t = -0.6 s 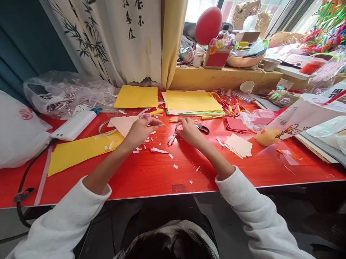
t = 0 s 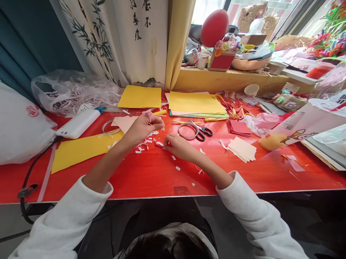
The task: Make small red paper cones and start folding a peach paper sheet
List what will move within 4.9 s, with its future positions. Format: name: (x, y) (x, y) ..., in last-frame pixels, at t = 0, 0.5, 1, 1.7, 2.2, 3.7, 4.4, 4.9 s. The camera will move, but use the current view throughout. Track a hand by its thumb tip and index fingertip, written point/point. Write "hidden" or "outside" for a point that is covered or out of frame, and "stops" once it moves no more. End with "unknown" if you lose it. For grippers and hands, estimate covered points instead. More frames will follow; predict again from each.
red paper piece with white tape: (160, 145) (159, 148) (167, 134) (169, 134) (168, 135) (170, 133) (167, 132) (167, 126)
left hand: (166, 125)/(163, 127) (161, 122)/(161, 123) (164, 126)/(164, 126) (167, 127)/(163, 130) (168, 127)/(166, 129) (168, 126)/(169, 127) (168, 130)/(166, 116) (168, 124)/(168, 129)
right hand: (165, 146)/(165, 147) (161, 148)/(162, 144) (165, 131)/(163, 135) (169, 131)/(168, 121) (168, 131)/(165, 124) (170, 129)/(165, 125) (166, 130)/(165, 124) (166, 132)/(165, 127)

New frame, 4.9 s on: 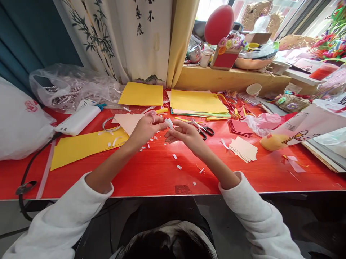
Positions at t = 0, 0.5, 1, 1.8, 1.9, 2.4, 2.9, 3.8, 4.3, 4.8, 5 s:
red paper piece with white tape: (170, 124) (171, 124) (176, 124) (177, 123) (177, 122) (180, 123) (180, 123) (176, 118) (175, 118) (170, 122) (170, 121)
left hand: (171, 122)/(170, 128) (165, 113)/(165, 113) (170, 124)/(173, 121) (168, 124)/(174, 121) (168, 126)/(175, 122) (176, 131)/(174, 121) (174, 129)/(174, 121) (174, 121)/(175, 122) (176, 124)/(177, 119) (176, 130)/(177, 128) (175, 127)/(177, 125)
right hand: (168, 131)/(167, 125) (170, 129)/(168, 124) (178, 123)/(172, 131) (179, 122)/(177, 125) (180, 122)/(178, 126) (182, 118)/(182, 126) (181, 121)/(181, 127) (173, 127)/(179, 114) (176, 125)/(175, 128) (174, 130)/(173, 136) (177, 129)/(172, 134)

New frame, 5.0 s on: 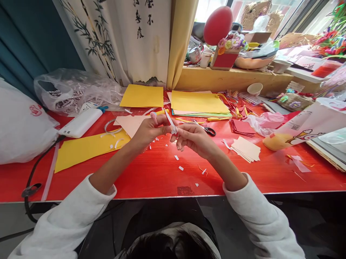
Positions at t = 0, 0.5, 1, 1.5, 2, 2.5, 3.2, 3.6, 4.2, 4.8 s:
red paper piece with white tape: (171, 122) (170, 120) (172, 122) (171, 124) (175, 126) (176, 129) (176, 132) (174, 143) (176, 134) (178, 125)
left hand: (176, 128)/(178, 126) (174, 124)/(177, 121) (177, 127)/(176, 130) (172, 120)/(171, 128) (172, 125)/(174, 123) (172, 131)/(175, 129) (176, 127)/(174, 132) (177, 133)/(175, 139) (176, 126)/(173, 130) (175, 125)/(177, 124)
right hand: (178, 130)/(173, 135) (173, 136)/(168, 131) (175, 127)/(171, 136) (172, 135)/(170, 139) (175, 130)/(174, 137) (178, 133)/(176, 138) (180, 132)/(179, 139) (177, 129)/(179, 132) (172, 137)/(177, 143) (181, 126)/(175, 128)

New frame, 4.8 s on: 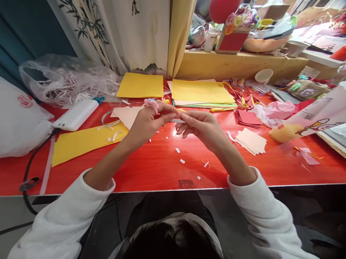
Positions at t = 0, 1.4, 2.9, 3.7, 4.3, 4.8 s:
red paper piece with white tape: (179, 115) (182, 126) (178, 122) (178, 120) (178, 121) (182, 119)
left hand: (176, 115)/(177, 114) (180, 120)/(179, 112) (177, 118)/(180, 117) (174, 117)/(177, 121) (173, 118)/(176, 117) (181, 126)/(186, 121)
right hand: (183, 115)/(175, 118) (181, 117)/(172, 118) (179, 120)/(173, 127) (179, 120)/(172, 124) (182, 118)/(174, 125) (186, 113)/(175, 113)

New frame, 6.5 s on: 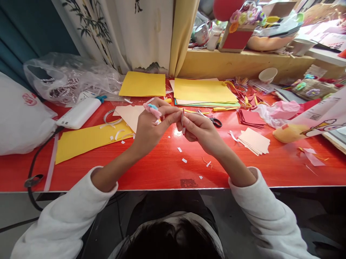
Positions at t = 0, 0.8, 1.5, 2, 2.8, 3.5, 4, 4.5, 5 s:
red paper piece with white tape: (183, 118) (181, 121) (181, 122) (180, 122) (180, 123) (180, 123) (183, 123) (183, 125) (190, 116)
left hand: (180, 114)/(181, 116) (181, 116)/(182, 120) (180, 116)/(182, 121) (180, 115)/(178, 124) (177, 115)/(177, 126) (178, 114)/(177, 123) (177, 120)/(176, 117) (182, 121)/(180, 113) (186, 131)/(183, 128)
right hand: (182, 118)/(181, 130) (181, 120)/(182, 130) (181, 120)/(182, 132) (180, 122)/(182, 133) (180, 123)/(183, 135) (181, 122)/(182, 135) (183, 113)/(184, 129) (183, 114)/(183, 129) (193, 104)/(185, 113)

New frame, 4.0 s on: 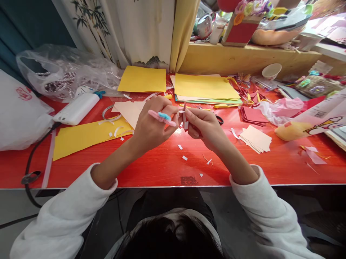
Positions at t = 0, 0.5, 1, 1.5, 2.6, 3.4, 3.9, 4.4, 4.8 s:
red paper piece with white tape: (185, 119) (185, 121) (192, 112) (198, 107) (190, 110) (185, 105) (181, 103) (182, 112) (181, 111)
white tape backing strip: hidden hidden (191, 119) (193, 123) (177, 152) stops
left hand: (178, 116)/(177, 113) (183, 117)/(181, 109) (187, 128)/(185, 124) (187, 133)/(186, 134) (188, 117)/(187, 125) (183, 110)/(183, 120) (181, 110)/(180, 116) (179, 115)/(180, 109) (181, 118)/(179, 107)
right hand: (185, 109)/(185, 126) (185, 110)/(184, 126) (195, 99)/(187, 109) (202, 94)/(190, 103) (195, 98)/(177, 105) (187, 112)/(177, 106) (185, 112)/(179, 110) (183, 112)/(179, 117) (184, 113)/(175, 110)

